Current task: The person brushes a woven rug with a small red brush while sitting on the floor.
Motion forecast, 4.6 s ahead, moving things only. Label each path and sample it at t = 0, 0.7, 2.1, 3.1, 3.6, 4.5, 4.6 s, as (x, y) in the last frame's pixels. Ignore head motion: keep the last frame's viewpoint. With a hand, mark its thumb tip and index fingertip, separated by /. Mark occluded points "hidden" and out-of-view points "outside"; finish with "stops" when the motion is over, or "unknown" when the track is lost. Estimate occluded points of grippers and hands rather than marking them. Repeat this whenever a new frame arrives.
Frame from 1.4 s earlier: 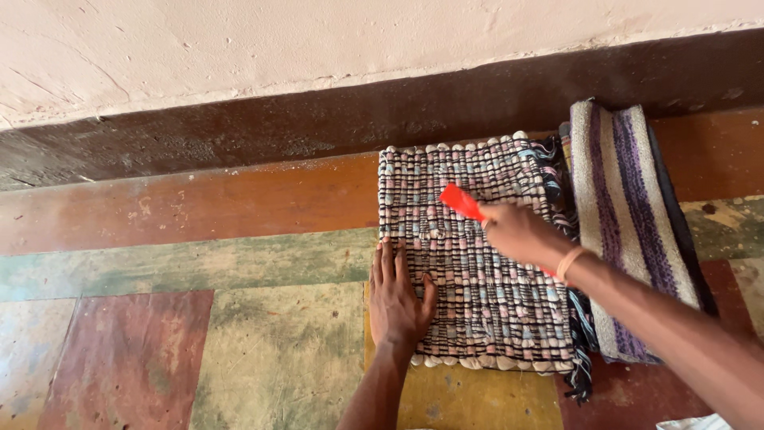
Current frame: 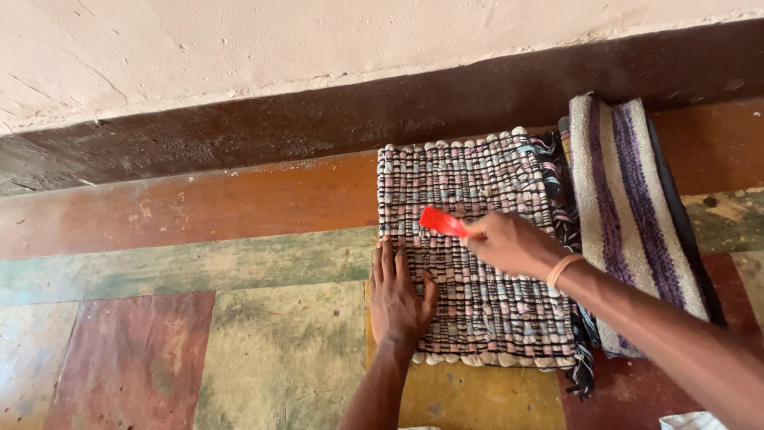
small red brush: (451, 226) (443, 228) (449, 237) (448, 239) (456, 250) (457, 232) (456, 248)
right hand: (476, 245)/(469, 235) (467, 243)/(461, 234) (479, 251)/(474, 249) (479, 248)/(472, 244) (489, 259)/(480, 250) (486, 246)/(479, 242) (488, 260)/(478, 250)

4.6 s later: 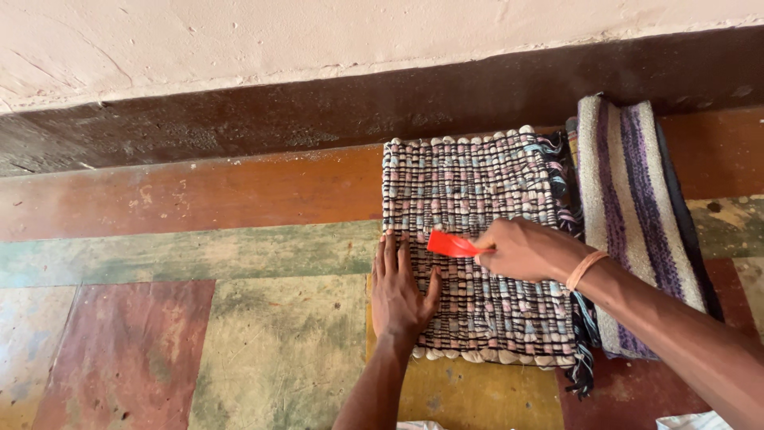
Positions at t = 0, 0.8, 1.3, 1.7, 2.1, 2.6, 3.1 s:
small red brush: (458, 246) (458, 259) (464, 204) (459, 214) (461, 199) (493, 167) (470, 182)
right hand: (491, 258)/(480, 248) (484, 266)/(477, 260) (492, 234)/(478, 218) (487, 234)/(474, 219) (479, 230)/(473, 224) (507, 193)/(502, 176) (484, 200)/(475, 186)

